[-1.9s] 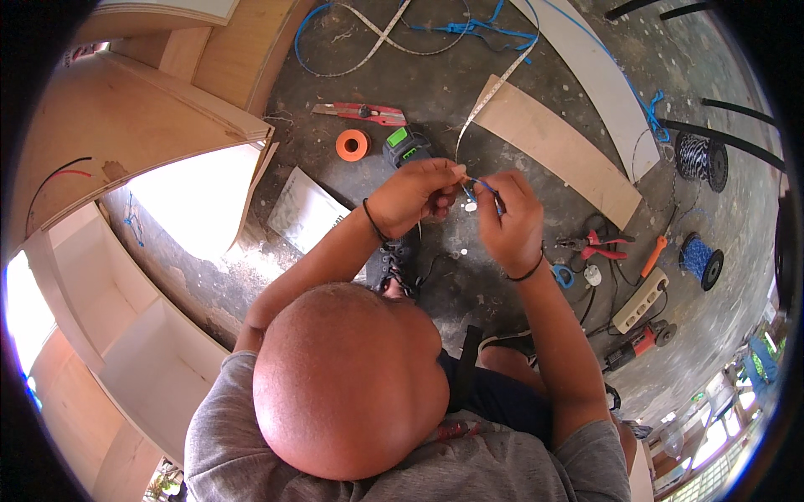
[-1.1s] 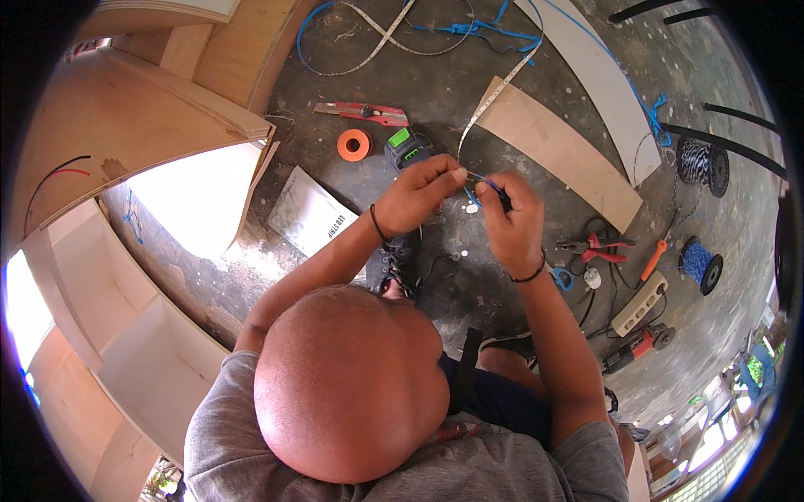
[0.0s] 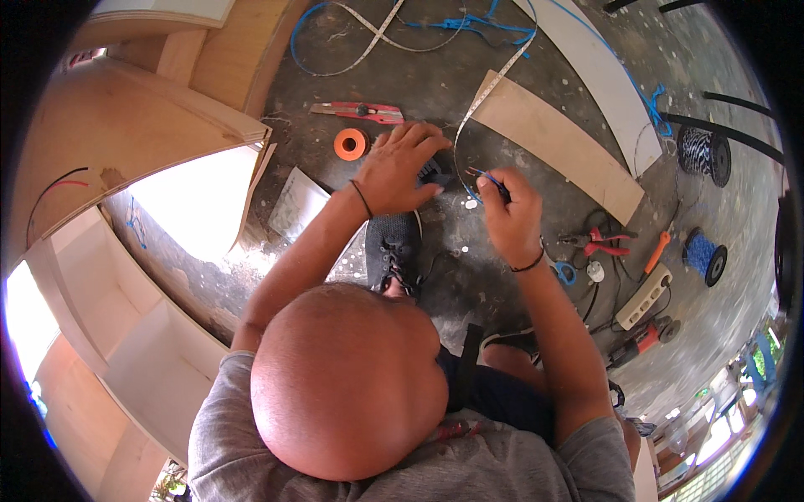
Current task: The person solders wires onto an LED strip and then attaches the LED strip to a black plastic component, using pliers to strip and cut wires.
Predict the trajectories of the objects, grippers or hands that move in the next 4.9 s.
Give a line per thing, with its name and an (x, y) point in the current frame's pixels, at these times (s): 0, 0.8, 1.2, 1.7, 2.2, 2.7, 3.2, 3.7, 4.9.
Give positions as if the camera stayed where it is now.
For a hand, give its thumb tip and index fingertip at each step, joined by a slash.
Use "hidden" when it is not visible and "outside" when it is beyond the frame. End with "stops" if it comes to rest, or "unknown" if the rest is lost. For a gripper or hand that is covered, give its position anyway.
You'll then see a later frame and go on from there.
black and green battery pack: (428, 168) (450, 187) (453, 180) (428, 179) stops
left hand: (438, 184)/(444, 145) (446, 223)/(448, 151) (444, 211)/(450, 144) (457, 197)/(458, 155) (462, 179)/(464, 169) (457, 178)/(461, 188) (467, 184)/(470, 171) (460, 170)/(467, 187) (470, 177)/(472, 165)

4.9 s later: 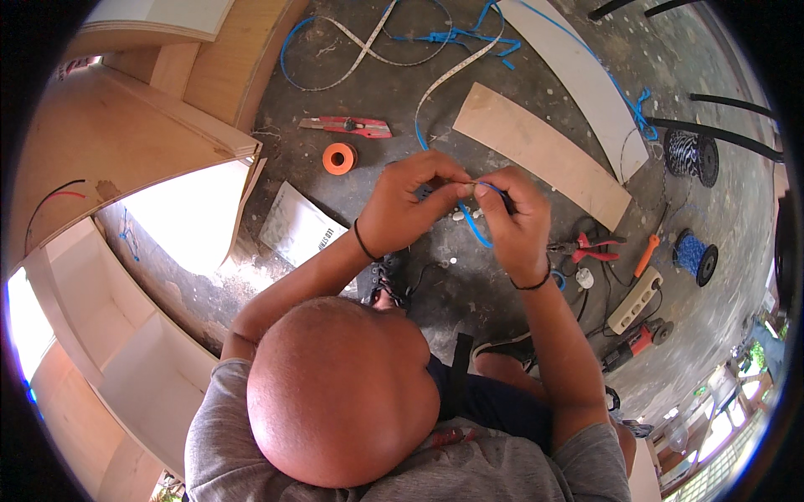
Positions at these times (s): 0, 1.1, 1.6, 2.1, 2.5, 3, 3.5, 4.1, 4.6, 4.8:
short blue and black wire with connector: (492, 190) (476, 158) (466, 158) (466, 156) (469, 165) (480, 111) (481, 131) (483, 165) (496, 162) (495, 163)
left hand: (460, 191)/(462, 179) (448, 152)/(443, 148) (442, 151)/(440, 152) (440, 145)/(439, 149) (448, 145)/(442, 159) (456, 124)/(447, 116) (404, 144)/(405, 135) (452, 148)/(447, 145) (443, 148)/(443, 153) (452, 169)/(454, 154)
right hand: (479, 189)/(480, 185) (466, 162)/(468, 158) (465, 157)/(463, 150) (459, 160)/(458, 155) (473, 169)/(472, 159) (473, 114)/(471, 112) (457, 132)/(455, 128) (461, 165)/(459, 158) (476, 163)/(475, 155) (480, 161)/(477, 157)

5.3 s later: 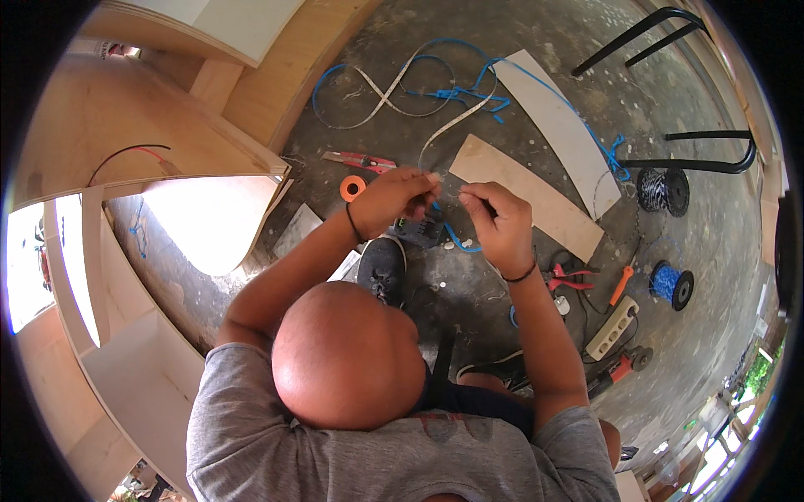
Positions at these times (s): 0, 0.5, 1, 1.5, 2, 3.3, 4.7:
short blue and black wire with connector: (481, 202) (476, 201) (482, 203) (480, 204) (478, 205) (474, 201) (453, 224)
left hand: (436, 185)/(441, 198) (449, 200)/(449, 191) (446, 189)/(449, 184) (455, 192)/(451, 194) (455, 212)/(455, 199) (447, 190)/(447, 204) (415, 246)/(417, 195)
right hand: (465, 199)/(467, 194) (461, 203)/(459, 199) (468, 201)/(468, 197) (464, 204)/(464, 196) (476, 199)/(473, 200) (462, 196)/(463, 191) (449, 225)/(450, 220)

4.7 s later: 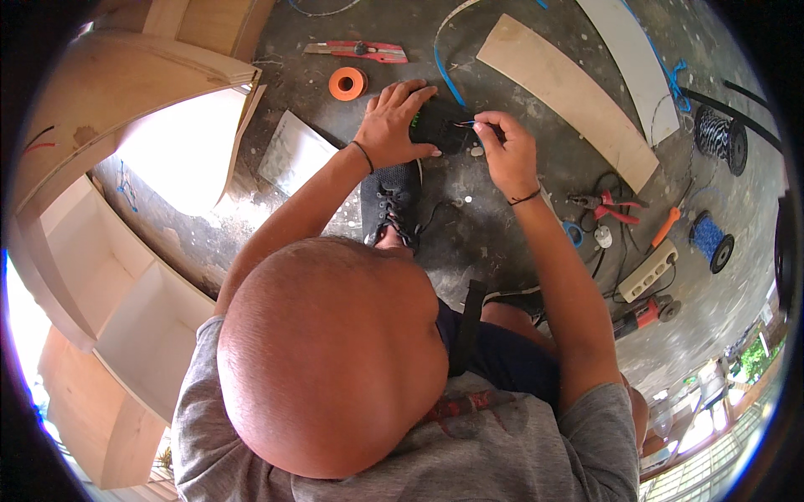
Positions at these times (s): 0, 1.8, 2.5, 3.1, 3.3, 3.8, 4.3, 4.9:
black and green battery pack: (438, 127) (436, 126) (438, 125) (433, 120) (438, 107) stops
short blue and black wire with connector: (482, 125) (463, 141) (463, 142) (469, 140) stops
left hand: (433, 151)/(433, 87) (432, 149)/(433, 90) (432, 150)/(434, 90) (430, 151)/(396, 91) (434, 140)/(407, 79) (455, 137)/(403, 86) stops
right hand: (478, 126)/(479, 119) (460, 140)/(459, 136) (460, 141)/(460, 136) (463, 139)/(467, 131) (460, 140)/(465, 133) (463, 143)/(467, 128) (463, 144)/(465, 128) (471, 141)/(472, 137)

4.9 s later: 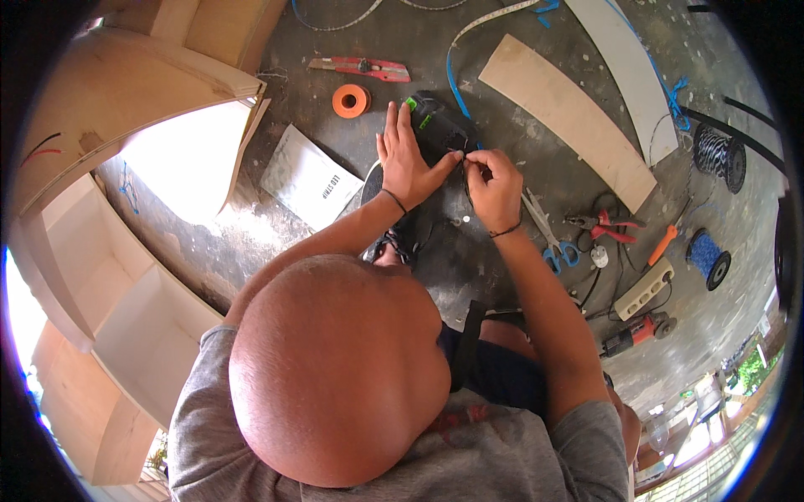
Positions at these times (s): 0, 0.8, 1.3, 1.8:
short blue and black wire with connector: (471, 163) (469, 167) (466, 169) (455, 191)
right hand: (471, 161)/(472, 158) (468, 164)/(470, 161) (462, 165)/(469, 159) (446, 200)/(457, 188)

